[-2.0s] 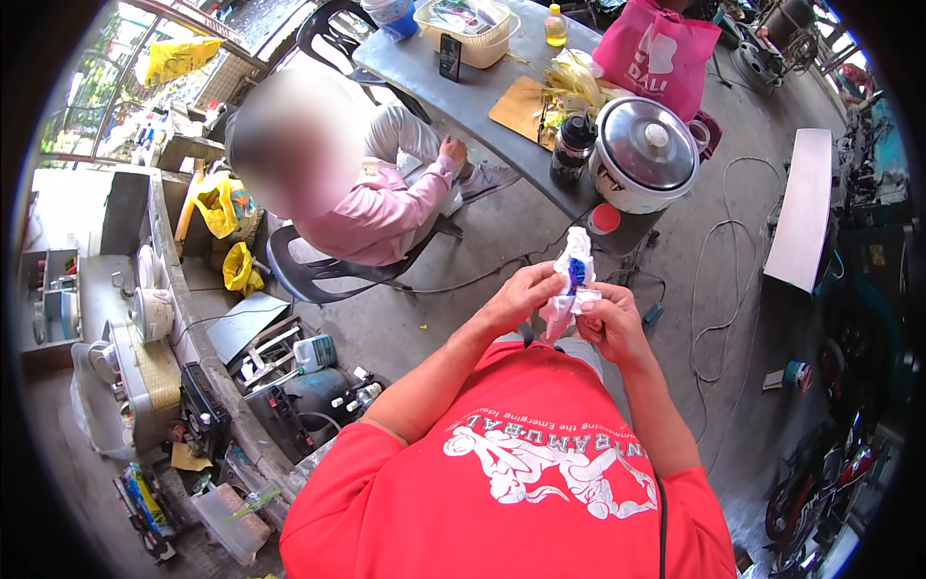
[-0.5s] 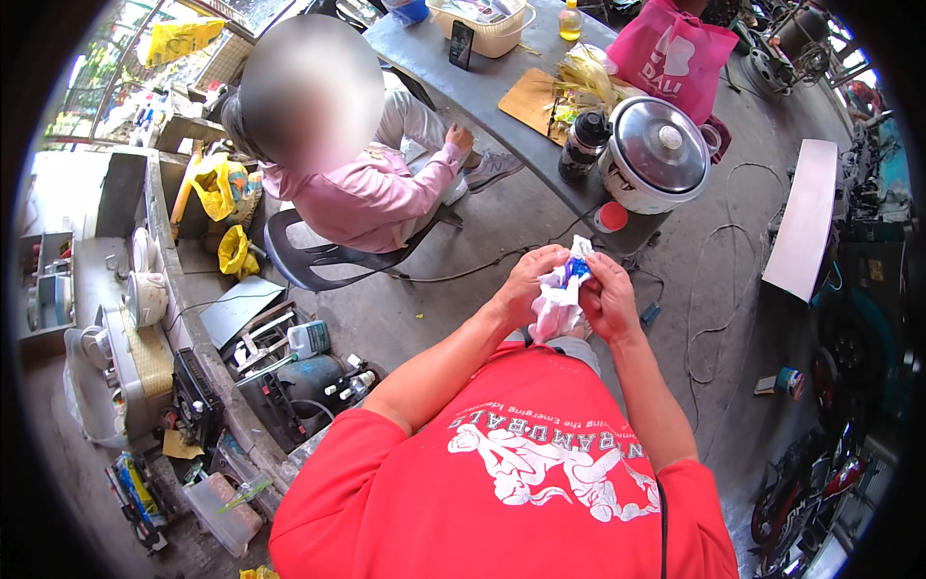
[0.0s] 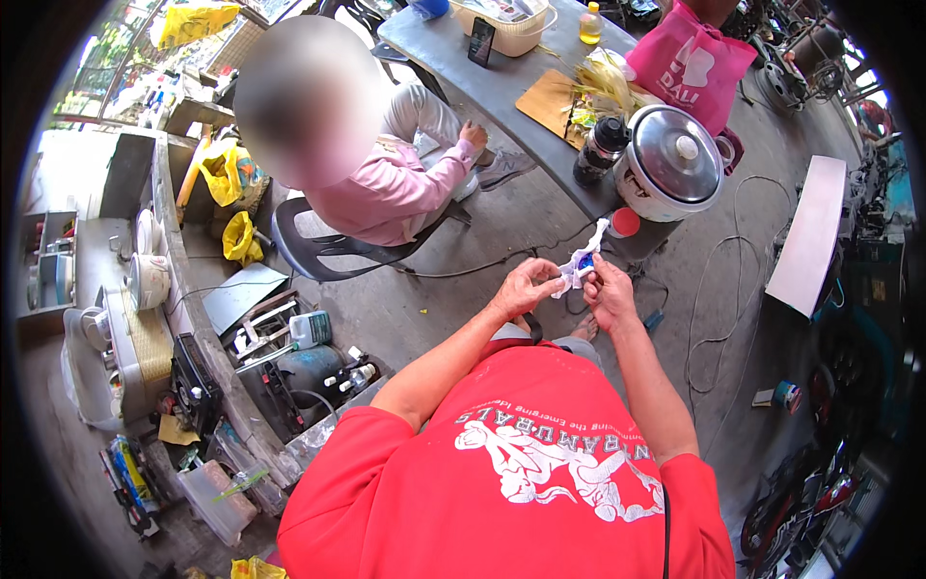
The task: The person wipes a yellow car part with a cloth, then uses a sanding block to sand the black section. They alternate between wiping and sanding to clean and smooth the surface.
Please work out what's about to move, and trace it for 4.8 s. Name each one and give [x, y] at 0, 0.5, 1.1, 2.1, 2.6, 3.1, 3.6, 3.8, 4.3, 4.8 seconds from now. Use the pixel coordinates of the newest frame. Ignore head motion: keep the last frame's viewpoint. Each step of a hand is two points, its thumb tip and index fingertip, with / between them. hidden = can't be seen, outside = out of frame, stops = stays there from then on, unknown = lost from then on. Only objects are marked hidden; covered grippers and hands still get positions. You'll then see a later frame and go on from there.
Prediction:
white round cloth with blue patch: [580, 263] [565, 282] [566, 292] [601, 268] [601, 291] [593, 293] [609, 289] [596, 268] [585, 273] [590, 289]
left hand: [559, 281]/[555, 273] [564, 274]/[564, 281] [575, 272]/[574, 274] [624, 334]/[613, 273] [585, 298]/[558, 256] [583, 312]/[577, 287] [587, 297]/[555, 246] [598, 284]/[583, 241] [588, 274]/[588, 274] [591, 282]/[594, 284]
right hand: [596, 254]/[594, 268] [570, 273]/[573, 280] [587, 271]/[580, 278] [625, 264]/[597, 251] [611, 291]/[594, 279] [600, 290]/[588, 285] [618, 283]/[605, 272] [602, 270]/[591, 261] [585, 276]/[579, 265] [609, 267]/[592, 270]

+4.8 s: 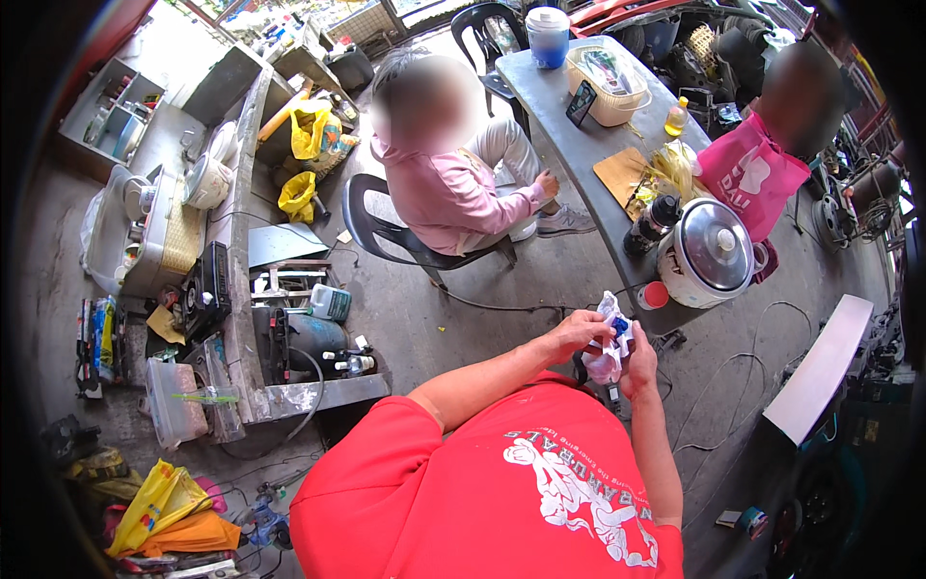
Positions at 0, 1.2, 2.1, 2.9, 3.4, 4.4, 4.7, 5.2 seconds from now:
white round cloth with blue patch: [609, 339] [506, 347] [607, 414] [697, 532] [687, 550] outside outside hidden
left hand: [612, 331]/[614, 335] [507, 350]/[499, 348] [613, 425]/[610, 417] [698, 540]/[700, 531] [686, 564]/[691, 555] outside unknown
right hand: [631, 323]/[615, 323] [574, 465]/[572, 466] [544, 532]/[535, 530] [574, 577]/[572, 573] outside outside outside outside

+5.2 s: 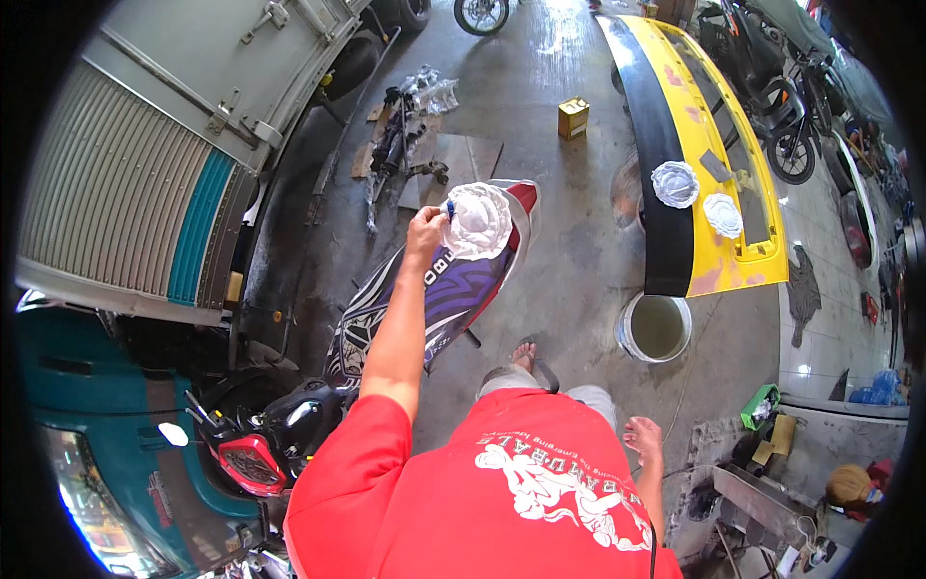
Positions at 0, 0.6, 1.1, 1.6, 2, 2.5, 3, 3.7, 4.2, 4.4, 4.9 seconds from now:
greyish-white round cloth pad: [674, 184] [674, 184] [674, 185] [661, 250] [654, 153] [645, 216] [632, 249] [632, 196] [653, 234] [645, 195] [649, 186]
left hand: [445, 215]/[441, 209] [519, 243]/[508, 206] [691, 212]/[699, 192] [684, 241]/[694, 224] [685, 150]/[678, 134] [679, 221]/[682, 204] [658, 249]/[664, 236] [663, 199]/[657, 178] [680, 231]/[682, 213] [684, 195]/[679, 177] [679, 175]/[676, 159]
right hand: [634, 418]/[632, 419] [649, 393]/[647, 396] [681, 350]/[678, 351] [620, 381]/[625, 394] [621, 380]/[637, 403] [634, 402]/[661, 402] [627, 406]/[658, 400] [726, 313]/[742, 307] [700, 227]/[725, 199] [703, 231]/[725, 200] [704, 236]/[725, 205]

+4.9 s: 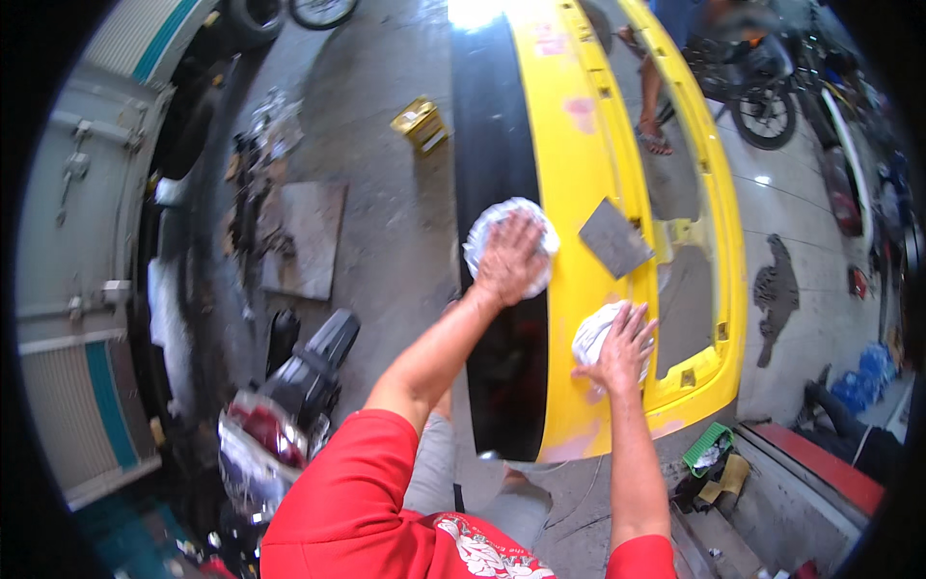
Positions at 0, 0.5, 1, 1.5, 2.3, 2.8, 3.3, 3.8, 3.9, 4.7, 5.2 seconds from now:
greyish-white round cloth pad: [511, 248] [517, 306] [475, 156] [481, 234] [481, 177] [515, 233] [518, 369] [508, 181] [506, 162] [498, 366] [491, 359]
left hand: [539, 258]/[534, 225] [544, 325]/[547, 287] [504, 168]/[491, 139] [499, 253]/[486, 214] [514, 185]/[500, 155] [542, 250]/[541, 213] [543, 388]/[545, 350] [541, 195]/[533, 158] [540, 172]/[528, 137] [509, 386]/[516, 356] [506, 386]/[518, 354]

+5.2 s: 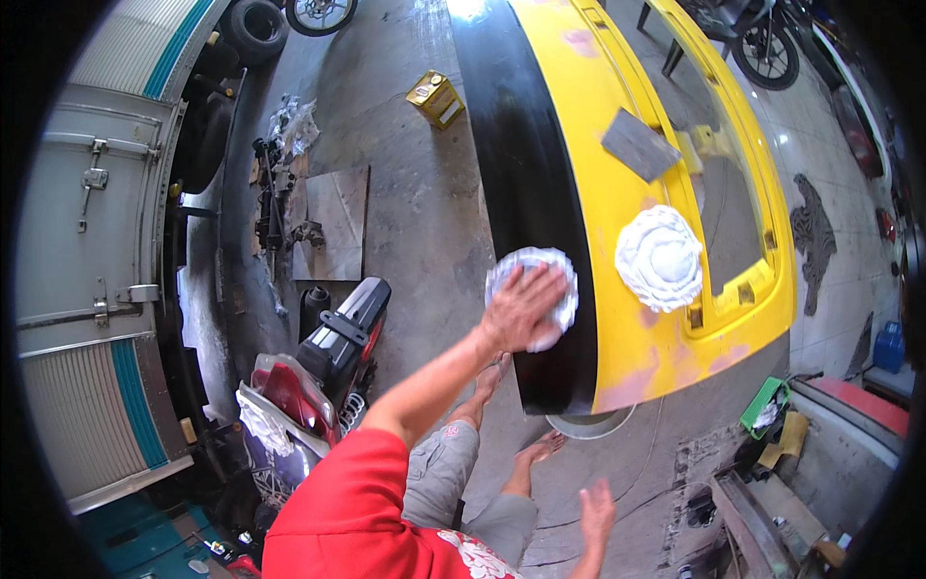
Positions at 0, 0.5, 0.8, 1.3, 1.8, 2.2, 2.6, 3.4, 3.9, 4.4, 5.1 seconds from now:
greyish-white round cloth pad: [531, 295] [533, 291] [524, 159] [507, 78] [484, 26] [415, 52] [424, 113] [426, 85] [418, 80] [417, 82] [511, 66]
yellow paint thinner can: [435, 98] [435, 98] [435, 98] [435, 98] [435, 98] [435, 98] [435, 98] [378, 67] [363, 65] [375, 68] [433, 81]
left hand: [550, 326]/[560, 286] [550, 322]/[568, 281] [546, 186]/[557, 146] [532, 87]/[524, 59] [495, 26]/[504, 20] [413, 36]/[429, 41] [436, 107]/[424, 81] [361, 61]/[399, 69] [349, 56]/[382, 71] [352, 64]/[388, 69] [411, 95]/[437, 74]
right hand: [579, 496]/[600, 481] [619, 290]/[686, 248] [619, 297]/[687, 255] [612, 316]/[687, 272] [500, 101]/[535, 105] [431, 49]/[430, 60] [446, 113]/[443, 113] [446, 88]/[438, 85] [443, 82]/[427, 79] [428, 82]/[419, 82] [493, 76]/[517, 57]

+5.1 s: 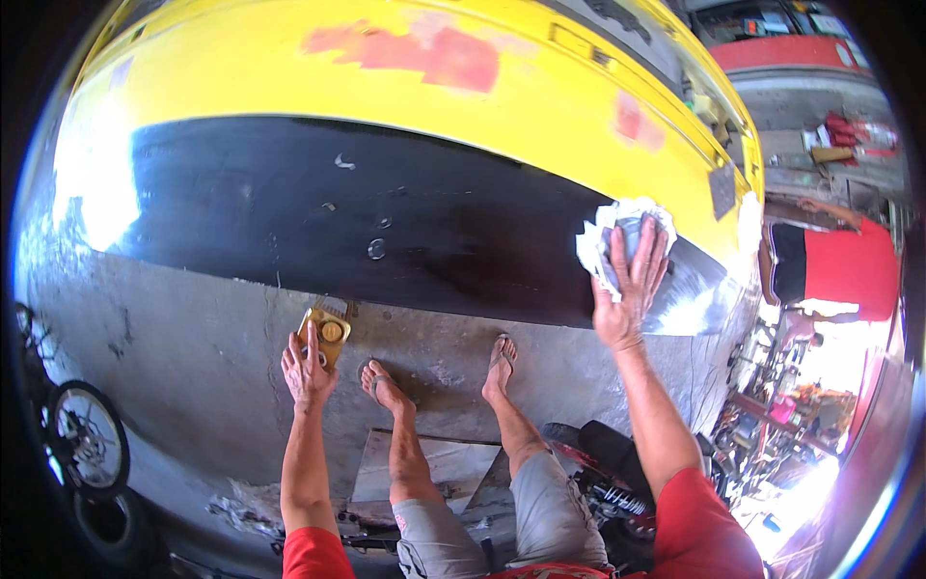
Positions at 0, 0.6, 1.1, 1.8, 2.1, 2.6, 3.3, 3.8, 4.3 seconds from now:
greyish-white round cloth pad: [625, 249] [583, 223] [289, 182] [534, 229] [193, 237] [317, 250] [237, 177] [219, 177] [257, 213]
left hand: [329, 371]/[307, 322] [334, 422]/[300, 392] [354, 372]/[285, 343] [574, 212]/[550, 164] [252, 206]/[235, 199] [385, 220]/[321, 221] [312, 132]/[252, 128] [287, 143]/[231, 133] [322, 219]/[287, 180]
right hand: [581, 273]/[597, 225] [534, 250]/[549, 194] [308, 261]/[244, 187] outside outside/[478, 3] outside/[484, 12] outside/[480, 18] outside/[487, 21] outside/[493, 20]

